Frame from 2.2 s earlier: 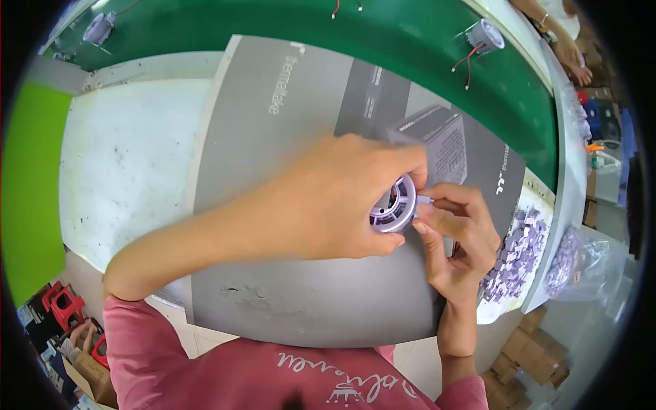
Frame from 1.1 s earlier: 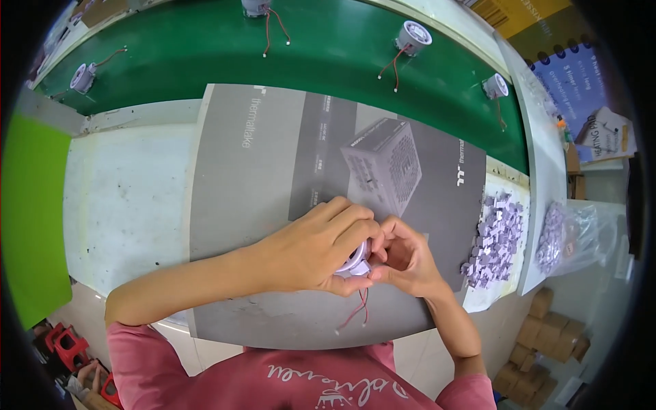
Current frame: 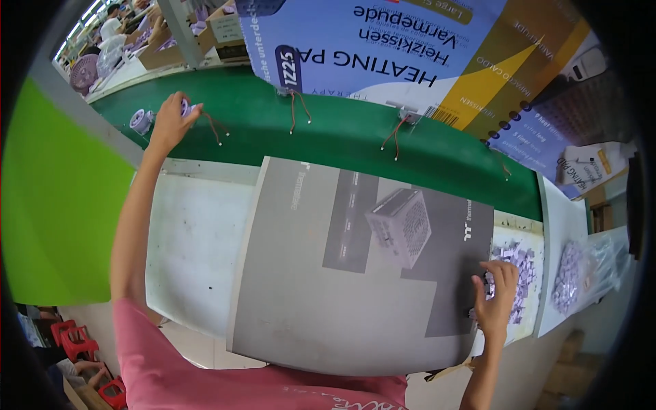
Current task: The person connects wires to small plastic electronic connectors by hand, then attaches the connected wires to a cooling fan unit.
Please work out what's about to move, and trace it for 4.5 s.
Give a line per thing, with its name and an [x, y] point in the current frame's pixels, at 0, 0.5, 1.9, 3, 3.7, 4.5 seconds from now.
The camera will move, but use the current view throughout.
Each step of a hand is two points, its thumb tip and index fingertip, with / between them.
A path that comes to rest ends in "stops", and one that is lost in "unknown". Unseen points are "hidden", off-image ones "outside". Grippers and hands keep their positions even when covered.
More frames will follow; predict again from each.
round lilac cooling fan with wires: [184, 108] [195, 129] stops
small lilac plastic connector: hidden hidden [440, 248] [413, 236] [397, 250] [390, 255]
left hand: [200, 106]/[185, 102] [246, 91]/[241, 71] [345, 245]/[349, 242] [374, 247]/[373, 249] [374, 252]/[371, 256] [368, 252]/[369, 251]
right hand: [476, 281]/[484, 267] [490, 289]/[494, 271] [452, 251]/[436, 224] [425, 241]/[407, 218] [390, 261]/[390, 229] [385, 263]/[384, 238]

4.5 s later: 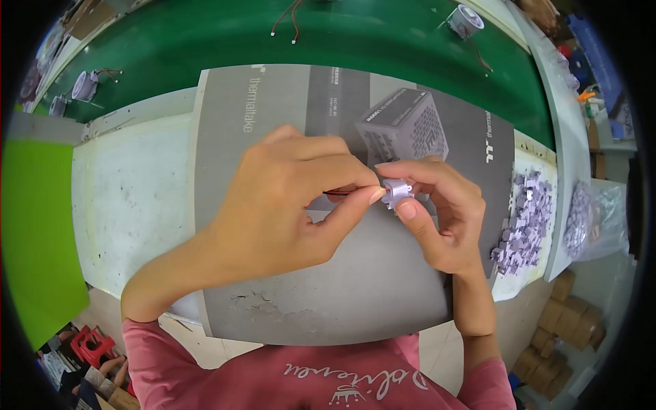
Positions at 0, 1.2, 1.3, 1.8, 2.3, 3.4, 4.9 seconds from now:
round lilac cooling fan with wires: hidden [294, 216] [297, 219] [320, 217] [326, 207] [296, 136] [101, 66]
round lilac cooling fan with wires: outside outside outside outside outside outside [265, 220]
small lilac plastic connector: [397, 193] [350, 204] [343, 206] [348, 212] [378, 202] [339, 122] hidden
left hand: [363, 192]/[364, 190] [288, 254]/[296, 185] [288, 256]/[291, 205] [306, 245]/[324, 185] [326, 256]/[352, 176] [297, 170]/[313, 95] [267, 218]/[244, 197]
right hand: [390, 205]/[387, 168] [359, 214]/[352, 192] [352, 218]/[346, 193] [352, 225]/[346, 198] [373, 217]/[379, 187] [418, 171]/[414, 127] [517, 225]/[521, 207]

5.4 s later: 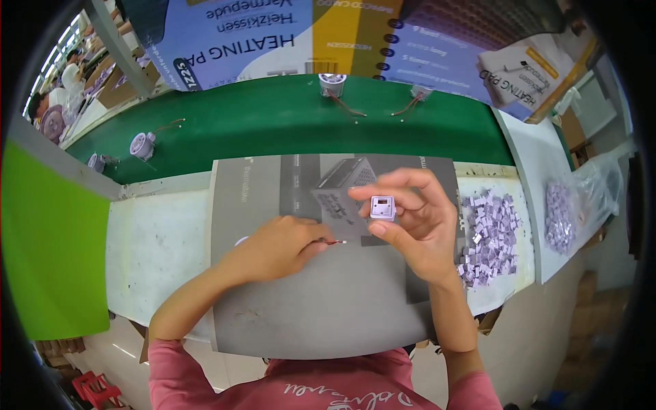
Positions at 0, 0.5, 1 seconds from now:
small lilac plastic connector: [382, 207] [360, 201] [347, 205]
left hand: [321, 247]/[327, 243] [329, 226]/[329, 242] [324, 208]/[320, 234]
right hand: [373, 223]/[377, 183] [359, 217]/[354, 189] [350, 216]/[348, 189]

